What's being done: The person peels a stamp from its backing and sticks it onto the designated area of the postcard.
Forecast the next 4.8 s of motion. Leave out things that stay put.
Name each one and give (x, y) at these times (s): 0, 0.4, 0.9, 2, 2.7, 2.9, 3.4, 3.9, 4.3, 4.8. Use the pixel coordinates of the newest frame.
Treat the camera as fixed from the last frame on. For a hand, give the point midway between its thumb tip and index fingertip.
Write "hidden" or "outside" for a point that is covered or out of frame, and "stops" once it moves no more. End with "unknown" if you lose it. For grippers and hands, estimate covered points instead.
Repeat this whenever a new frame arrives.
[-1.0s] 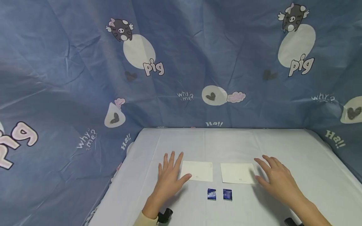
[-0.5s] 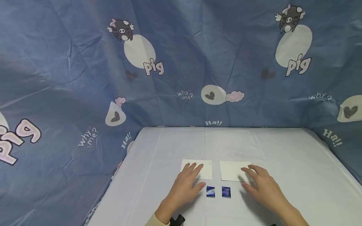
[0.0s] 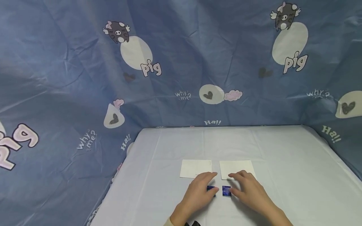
dark blue stamp: (227, 191) (227, 191) (226, 191) (224, 192) (223, 187) (223, 187) (221, 184) stops
left hand: (214, 181) (219, 187) (220, 191) (220, 192) (218, 186) (218, 184) (215, 183) (216, 184) (216, 182) (219, 186)
right hand: (226, 183) (224, 187) (224, 191) (223, 192) (221, 186) (222, 188) (221, 185) (220, 185) (218, 185) (218, 187)

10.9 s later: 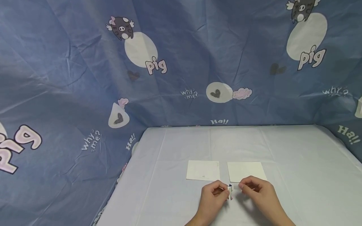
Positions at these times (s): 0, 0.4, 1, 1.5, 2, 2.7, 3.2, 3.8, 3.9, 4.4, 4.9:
white stamp backing paper: (238, 188) (239, 185) (241, 186) (242, 188) (242, 190) (242, 193) stops
right hand: (236, 185) (238, 183) (239, 185) (239, 186) (239, 188) (240, 191) stops

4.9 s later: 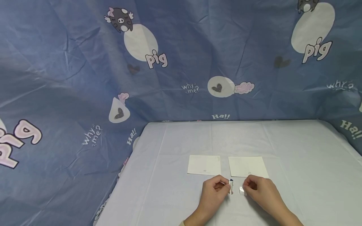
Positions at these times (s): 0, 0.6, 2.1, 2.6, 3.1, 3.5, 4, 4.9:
dark blue stamp: (231, 186) (232, 186) (235, 187) (235, 185) (234, 184) (233, 182) (234, 182) (243, 170)
left hand: (227, 186) (229, 186) (229, 184) (229, 183) (228, 182) (227, 180) (227, 182) (226, 168)
right hand: (241, 187) (231, 185) (235, 186) (233, 184) (234, 180) (233, 181) (233, 180) (241, 169)

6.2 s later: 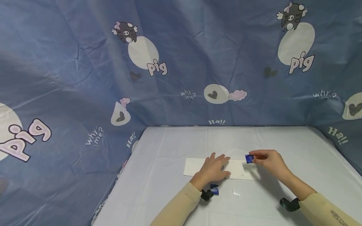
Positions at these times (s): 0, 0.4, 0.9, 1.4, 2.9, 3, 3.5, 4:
right hand: (247, 157) (246, 160) (247, 163) (247, 165) (248, 167) (249, 166) (246, 170) (245, 174)

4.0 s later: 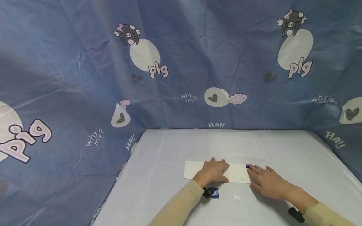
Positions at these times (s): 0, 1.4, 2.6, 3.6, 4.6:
left hand: (225, 174) (215, 166) (209, 188) (210, 194) (209, 194)
right hand: (245, 177) (237, 172) (213, 189) (212, 194) (212, 195)

